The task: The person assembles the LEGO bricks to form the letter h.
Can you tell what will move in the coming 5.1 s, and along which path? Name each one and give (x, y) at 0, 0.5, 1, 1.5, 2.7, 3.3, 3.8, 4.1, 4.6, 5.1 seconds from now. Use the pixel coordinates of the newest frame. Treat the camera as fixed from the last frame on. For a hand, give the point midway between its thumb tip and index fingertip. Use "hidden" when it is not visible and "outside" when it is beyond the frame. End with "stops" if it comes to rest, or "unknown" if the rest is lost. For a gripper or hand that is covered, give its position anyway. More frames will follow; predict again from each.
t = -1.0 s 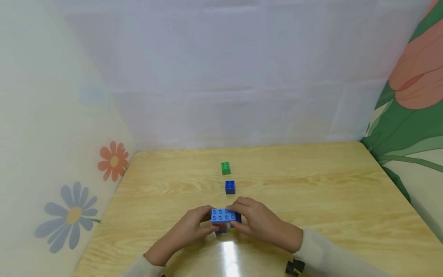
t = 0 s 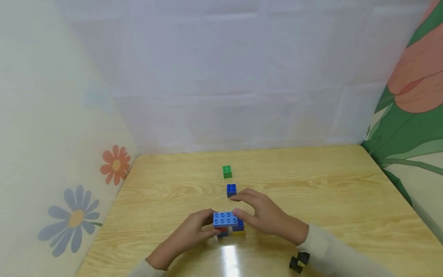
dark blue square LEGO brick: (231, 190) (231, 190) (231, 190) (231, 190) (231, 191) (233, 190) (231, 194) (228, 197) (221, 207) (219, 213)
right hand: (217, 204) (223, 188) (225, 183) (221, 187) (219, 190) (222, 188) (220, 191) (216, 194) (210, 205) (208, 210)

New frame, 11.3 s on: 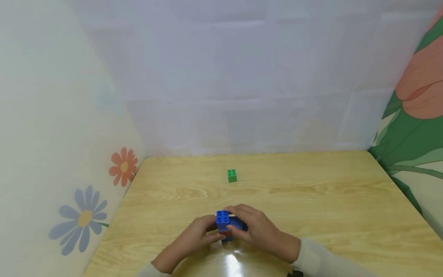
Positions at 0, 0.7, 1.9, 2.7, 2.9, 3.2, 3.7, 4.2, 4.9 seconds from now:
right hand: (212, 216) (211, 217) (223, 183) (223, 175) (223, 174) (223, 173) (220, 174) (220, 176) (221, 171)

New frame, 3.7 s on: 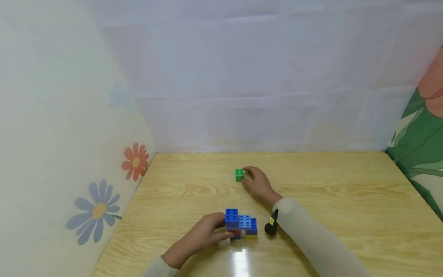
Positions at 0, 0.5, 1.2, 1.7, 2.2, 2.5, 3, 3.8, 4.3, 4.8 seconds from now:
green square LEGO brick: (239, 175) (240, 175) (241, 169) (239, 170) (235, 174) (233, 179) (230, 187) (229, 202) (230, 207) (230, 208)
right hand: (228, 172) (229, 174) (230, 169) (227, 169) (224, 174) (222, 178) (219, 187) (219, 201) (220, 206) (219, 206)

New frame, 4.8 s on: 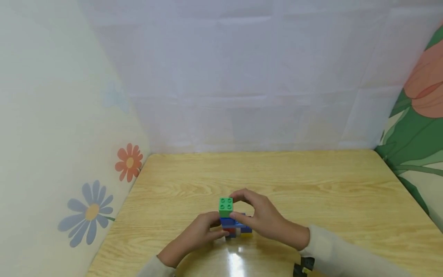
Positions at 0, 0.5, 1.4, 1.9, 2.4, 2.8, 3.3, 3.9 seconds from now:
left hand: (217, 225) (217, 224) (218, 223) (218, 223) (218, 223) (218, 223) (213, 215) (211, 220)
right hand: (215, 205) (213, 206) (213, 206) (211, 206) (212, 206) (214, 206) (227, 208) (233, 219)

